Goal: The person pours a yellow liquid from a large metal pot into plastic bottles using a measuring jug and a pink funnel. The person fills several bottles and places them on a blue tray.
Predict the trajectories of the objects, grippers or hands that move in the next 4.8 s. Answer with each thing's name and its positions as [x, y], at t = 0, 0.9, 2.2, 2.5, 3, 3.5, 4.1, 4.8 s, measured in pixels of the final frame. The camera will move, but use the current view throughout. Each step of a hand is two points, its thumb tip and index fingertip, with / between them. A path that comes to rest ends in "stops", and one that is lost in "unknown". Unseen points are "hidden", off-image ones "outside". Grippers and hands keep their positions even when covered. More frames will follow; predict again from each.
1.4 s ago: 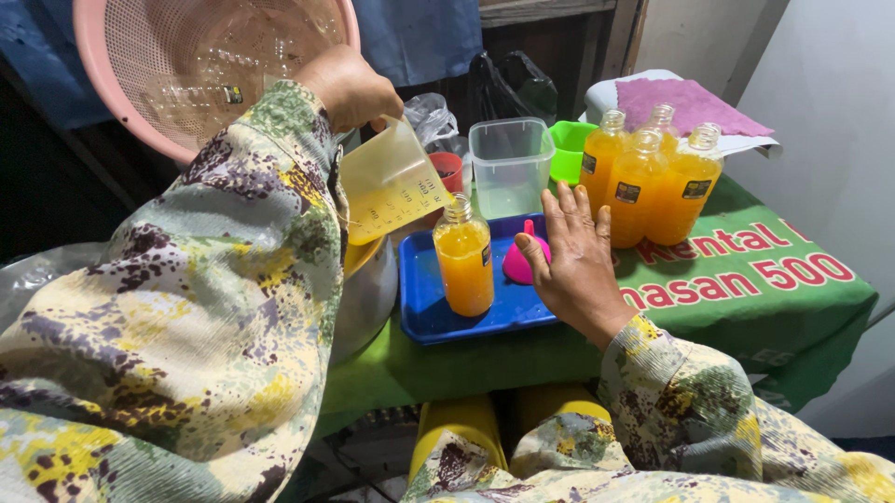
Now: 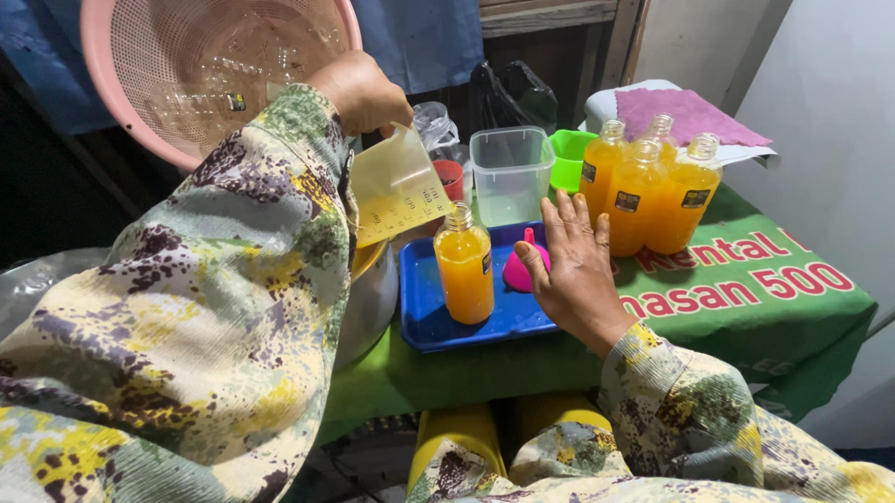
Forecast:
translucent plastic measuring jug: [393, 187] [399, 186] [403, 184] [398, 186] [374, 185] [365, 183] [363, 191] [375, 195]
plastic bottle of yellow drink: [464, 270] [464, 270] [464, 270] [464, 270] [464, 270] [464, 270] [464, 270] [475, 254]
left hand: [384, 129]/[400, 122] [388, 128]/[398, 120] [392, 131]/[392, 121] [388, 134]/[385, 123] [366, 117]/[357, 128] [322, 129]/[324, 142] [310, 160]/[316, 177] [323, 168]/[330, 189]
right hand: [521, 249]/[548, 202] [521, 249]/[549, 202] [521, 249]/[548, 203] [523, 251]/[549, 204] [518, 253]/[547, 207] [489, 263]/[523, 201] [436, 261]/[473, 190] [452, 244]/[477, 202]

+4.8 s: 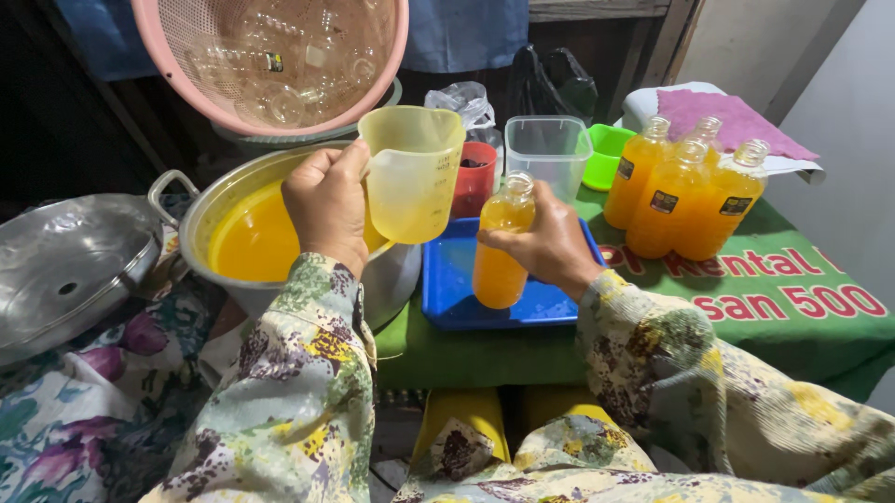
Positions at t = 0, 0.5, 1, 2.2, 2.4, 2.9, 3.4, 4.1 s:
translucent plastic measuring jug: [411, 175] [447, 174] [499, 193] [503, 214] [502, 216] [480, 248] [465, 265] [458, 282]
plastic bottle of yellow drink: [505, 246] [557, 237] [645, 215] [665, 230] [666, 231] [676, 229] stops
left hand: [361, 141]/[365, 164] [398, 138]/[401, 164] [455, 157]/[460, 179] [465, 187]/[468, 209] [466, 190]/[470, 212] [449, 241]/[459, 256] [459, 277]/[448, 276] [344, 174]/[297, 117]
right hand: [483, 234]/[514, 191] [535, 220]/[566, 179] [624, 195]/[663, 151] [642, 213]/[694, 193] [644, 213]/[698, 187] [549, 231]/[569, 194] [470, 233]/[474, 192] [361, 167]/[365, 115]

